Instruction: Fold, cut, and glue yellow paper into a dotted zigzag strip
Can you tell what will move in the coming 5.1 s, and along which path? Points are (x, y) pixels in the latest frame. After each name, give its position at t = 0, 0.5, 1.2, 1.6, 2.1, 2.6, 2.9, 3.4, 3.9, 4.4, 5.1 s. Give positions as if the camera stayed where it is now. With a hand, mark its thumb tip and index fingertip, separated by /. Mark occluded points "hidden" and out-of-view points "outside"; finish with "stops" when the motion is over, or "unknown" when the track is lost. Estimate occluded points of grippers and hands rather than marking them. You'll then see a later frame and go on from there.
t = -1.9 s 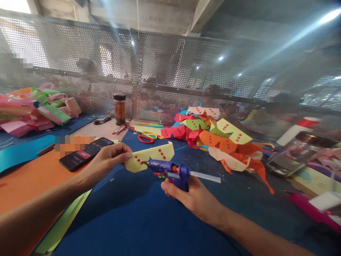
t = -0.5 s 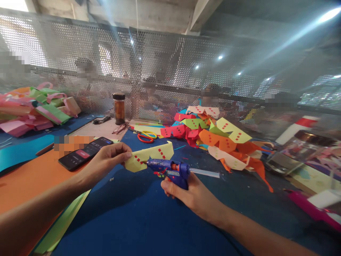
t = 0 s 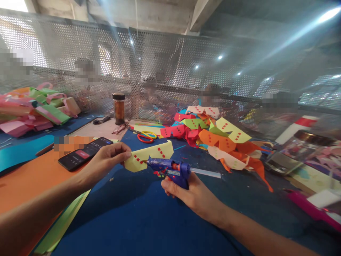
blue hot glue gun: (173, 170) (173, 170) (172, 170) (172, 170) (174, 172) (173, 171) (171, 174) (170, 177) stops
right hand: (163, 181)/(167, 187) (163, 181)/(167, 188) (163, 182)/(167, 188) (162, 182)/(166, 189) (163, 183)/(164, 185) (163, 183)/(164, 186) (163, 184)/(166, 187) (162, 184)/(172, 194) (161, 184)/(172, 193) (162, 184)/(170, 193) (162, 184)/(170, 193)

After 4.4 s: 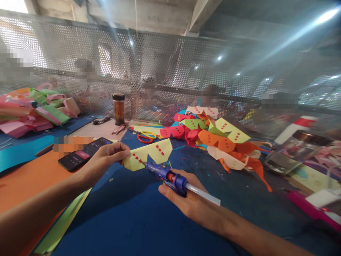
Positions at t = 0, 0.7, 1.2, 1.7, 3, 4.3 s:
yellow paper glasses with red dots: (148, 153) (147, 152) (148, 153) (147, 153) (146, 155) (174, 167)
blue hot glue gun: (169, 177) (170, 177) (169, 177) (170, 177) (226, 190) (208, 199)
left hand: (131, 152)/(129, 157) (131, 151)/(129, 157) (132, 152)/(129, 157) (131, 151)/(128, 157) (130, 152)/(129, 157) (155, 157)/(151, 161)
right hand: (161, 184)/(170, 193) (162, 184)/(169, 192) (161, 184)/(171, 193) (162, 184)/(172, 193) (225, 195)/(223, 184) (207, 156)/(195, 153)

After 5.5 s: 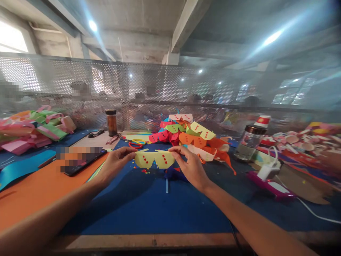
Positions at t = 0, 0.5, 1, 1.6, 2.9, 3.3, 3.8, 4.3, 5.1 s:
yellow paper glasses with red dots: (155, 159) (153, 162) (150, 164) (150, 174) (149, 173) (150, 171) (153, 166) (155, 165) (150, 167)
left hand: (136, 154)/(138, 152) (136, 155)/(136, 156) (140, 147)/(142, 148) (158, 162)/(155, 167) (155, 163)/(152, 166) (155, 160)/(151, 164) (154, 158)/(152, 160) (153, 158)/(154, 159) (150, 159)/(151, 162)
right hand: (174, 151)/(169, 152) (172, 154)/(167, 155) (170, 157)/(165, 155) (167, 161)/(163, 161) (166, 161)/(162, 162) (168, 160)/(164, 160) (171, 156)/(167, 155) (173, 156)/(164, 154) (168, 159)/(166, 158)

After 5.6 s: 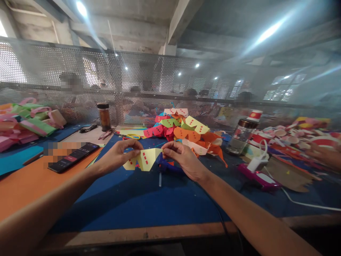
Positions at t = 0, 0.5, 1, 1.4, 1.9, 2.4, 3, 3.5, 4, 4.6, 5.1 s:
yellow paper glasses with red dots: (140, 159) (140, 155) (138, 152) (139, 157) (140, 162) (146, 159) (138, 166) (137, 168) (138, 167) (137, 169) (137, 171)
blue hot glue gun: (168, 166) (168, 166) (173, 167) (181, 170) (194, 172) stops
left hand: (140, 151)/(143, 153) (139, 148)/(141, 150) (134, 144)/(136, 147) (135, 149)/(138, 152) (136, 152)/(141, 155) (134, 147)/(138, 145) (146, 167)/(145, 166) (146, 165)/(145, 168) (146, 165)/(145, 167) (146, 166)/(147, 169) (146, 169)/(147, 172)
right hand: (164, 150)/(162, 149) (167, 146)/(164, 146) (181, 171)/(180, 167) (177, 164)/(172, 152) (158, 157)/(156, 158) (159, 152)/(158, 154) (150, 167)/(148, 166) (150, 166)/(149, 166) (153, 160)/(152, 164) (149, 166)/(150, 167) (147, 167)/(150, 171)

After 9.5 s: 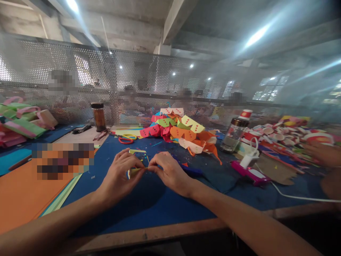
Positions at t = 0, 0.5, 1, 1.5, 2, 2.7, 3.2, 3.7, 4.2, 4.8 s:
yellow paper glasses with red dots: (136, 171) (136, 170) (135, 169) (135, 169) (134, 169) (134, 168) (134, 167) (135, 171) (136, 176) (131, 199)
left hand: (144, 168)/(144, 171) (145, 168)/(144, 170) (142, 166)/(142, 169) (142, 166)/(142, 170) (143, 166)/(142, 170) (144, 166)/(143, 168) (125, 149)/(132, 147) (129, 149)/(132, 152) (131, 154)/(131, 152) (139, 160)/(138, 160)
right hand: (147, 168)/(151, 171) (148, 167)/(152, 171) (149, 166)/(152, 169) (149, 167)/(152, 169) (149, 166)/(153, 169) (149, 167)/(150, 168) (152, 162)/(151, 163) (150, 166)/(150, 167) (151, 171)/(149, 173) (150, 162)/(148, 157)

